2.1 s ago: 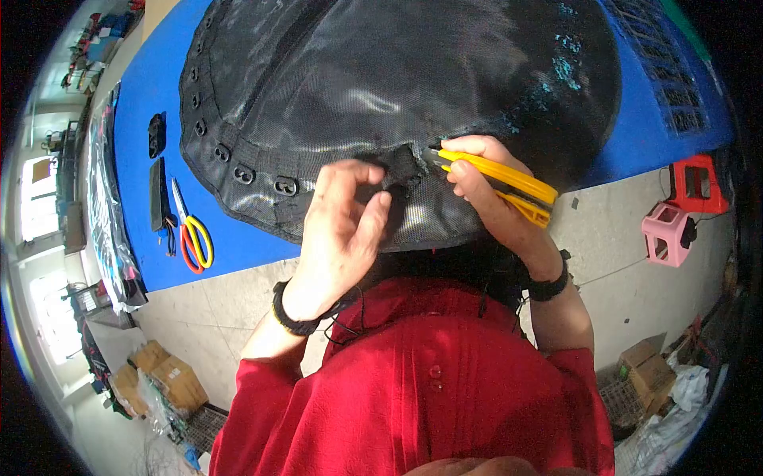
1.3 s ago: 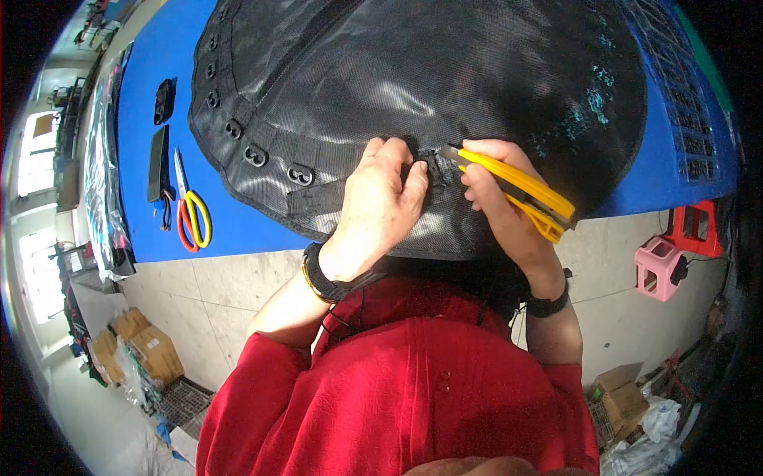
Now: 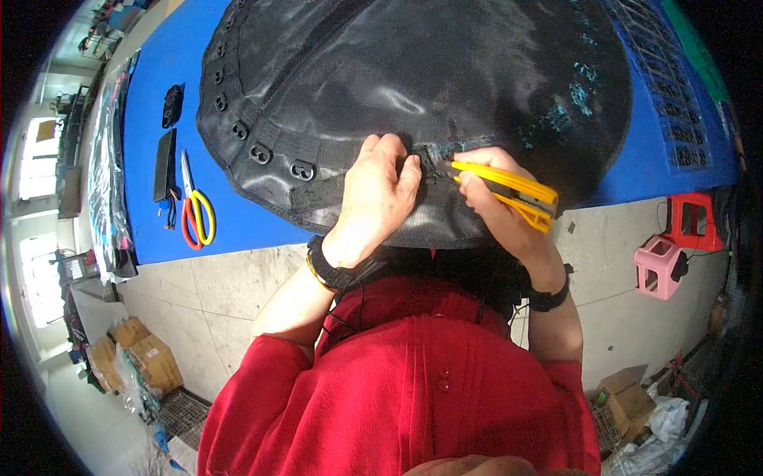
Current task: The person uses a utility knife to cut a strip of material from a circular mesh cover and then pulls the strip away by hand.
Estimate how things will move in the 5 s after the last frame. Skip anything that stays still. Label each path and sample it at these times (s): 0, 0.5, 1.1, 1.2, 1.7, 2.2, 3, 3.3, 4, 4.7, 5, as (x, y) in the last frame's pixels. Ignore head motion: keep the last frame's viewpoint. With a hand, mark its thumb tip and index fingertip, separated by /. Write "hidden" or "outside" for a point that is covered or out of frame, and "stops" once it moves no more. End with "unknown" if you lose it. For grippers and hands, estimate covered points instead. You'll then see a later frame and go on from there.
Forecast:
black webbing strip: (337, 190) (337, 191) (337, 192) (337, 191) (338, 191) (406, 166) (406, 159) (406, 157) (388, 161) (371, 166) (371, 166)
left hand: (415, 159)/(399, 159) (423, 162)/(400, 160) (416, 163)/(402, 159) (416, 165)/(402, 161) (418, 165)/(401, 162) (413, 167)/(393, 156) (396, 167)/(379, 156) (394, 167)/(378, 156) (392, 419)/(372, 395) outside outside
right hand: (467, 181)/(462, 164) (475, 186)/(470, 171) (463, 168)/(460, 150) (460, 169)/(457, 151) (467, 183)/(466, 168) (475, 177)/(471, 165) (476, 178)/(478, 153) (475, 177)/(478, 153) (476, 174)/(477, 152) (478, 171)/(481, 146) (476, 177)/(478, 149)

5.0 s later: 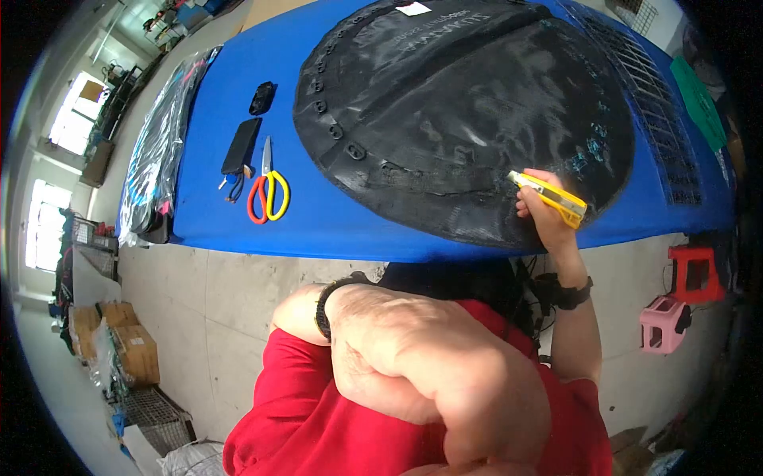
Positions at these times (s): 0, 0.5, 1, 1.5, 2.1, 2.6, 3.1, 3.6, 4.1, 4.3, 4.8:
yellow utility knife: (550, 195) (550, 195) (549, 195) (545, 195) (534, 186) (534, 187) (534, 187) (541, 199) (545, 200) (543, 199) (538, 202)
black webbing strip: (434, 180) (434, 180) (434, 180) (462, 191) (411, 188) stops
left hand: (458, 404)/(440, 451) (503, 370)/(531, 380) (461, 169)/(461, 169) (486, 170)/(470, 166) (480, 171)/(469, 174) (479, 172)/(468, 174) (480, 172)/(468, 174) (479, 172)/(467, 175) (489, 181)/(468, 178) stops

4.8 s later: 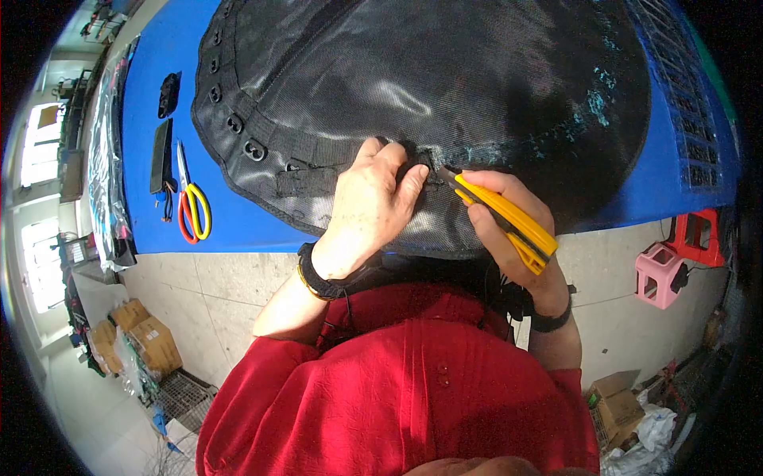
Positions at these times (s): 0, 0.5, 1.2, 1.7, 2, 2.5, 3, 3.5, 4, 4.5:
yellow utility knife: (501, 215) (505, 223) (503, 211) (504, 218) (506, 222) (506, 207) (497, 191) (501, 199) (505, 213) (508, 221)
black webbing strip: (329, 182) (331, 176) (330, 166) stops
right hand: (476, 208)/(472, 178) (478, 216)/(475, 186) (472, 205)/(469, 173) (476, 212)/(471, 180) (478, 215)/(474, 187) (479, 196)/(476, 167) (467, 182)/(468, 156) (473, 191)/(471, 165) (478, 206)/(477, 180) (481, 214)/(479, 188)

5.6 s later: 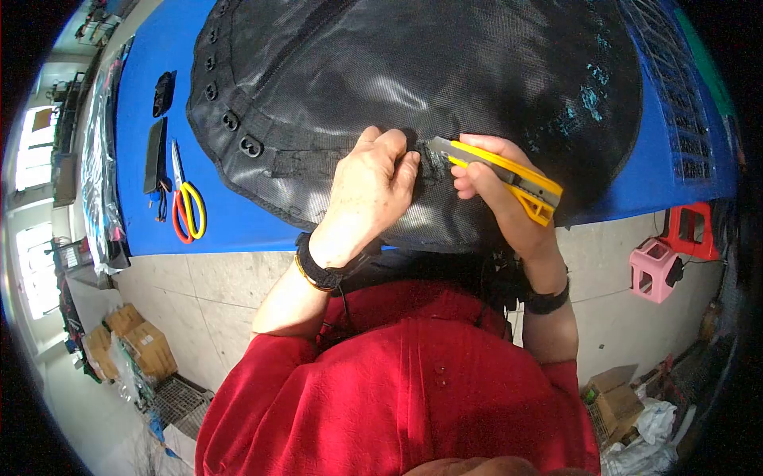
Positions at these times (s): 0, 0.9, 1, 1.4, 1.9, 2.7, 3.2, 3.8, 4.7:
yellow utility knife: (501, 174) (502, 172) (500, 171) (501, 171) (500, 179) (506, 191) (502, 204) (506, 199) (497, 206)
black webbing strip: (329, 164) (329, 165) (329, 165) (328, 165) (328, 165) (327, 168) (327, 168) (327, 166) (311, 167)
right hand: (472, 168)/(465, 143) (474, 166)/(468, 138) (473, 166)/(467, 138) (475, 167)/(466, 140) (474, 174)/(463, 150) (479, 187)/(469, 161) (475, 202)/(467, 178) (471, 199)/(485, 154) (513, 228)/(523, 204)

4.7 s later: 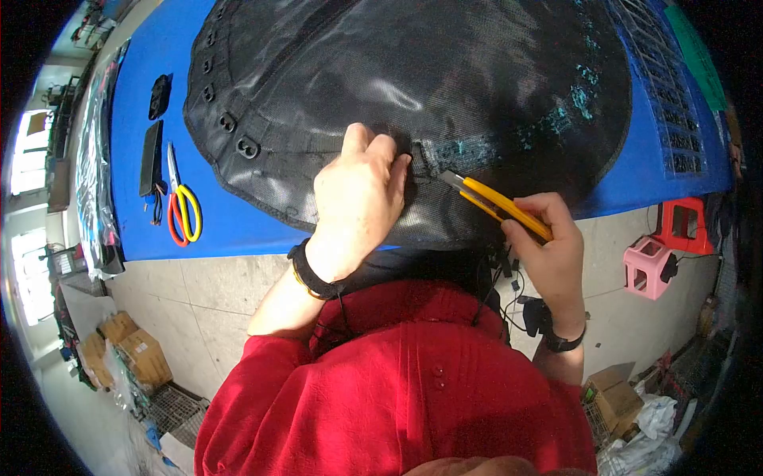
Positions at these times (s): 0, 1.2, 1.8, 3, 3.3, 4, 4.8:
yellow utility knife: (494, 203) (464, 176) (465, 178) (465, 177) (466, 179) (466, 187) (475, 201)
right hand: (509, 224)/(519, 201) (474, 207)/(481, 165) (474, 208)/(478, 168) (475, 207)/(480, 169) (476, 208)/(480, 170) (476, 216)/(479, 177) (487, 227)/(487, 189)

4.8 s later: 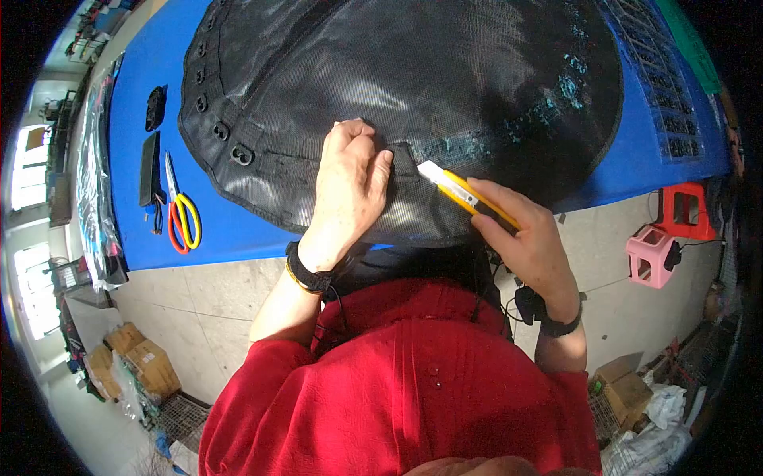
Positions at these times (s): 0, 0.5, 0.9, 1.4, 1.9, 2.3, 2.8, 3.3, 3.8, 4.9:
yellow utility knife: (465, 195) (464, 182) (455, 172) (455, 175) (463, 188) (462, 189) (454, 176) (449, 175) (448, 180) (468, 190)
right hand: (478, 221)/(477, 183) (478, 213)/(478, 173) (468, 200)/(470, 162) (466, 200)/(465, 162) (476, 212)/(470, 171) (472, 211)/(471, 177) (466, 205)/(471, 163) (461, 201)/(468, 161) (457, 205)/(464, 167) (478, 217)/(483, 176)

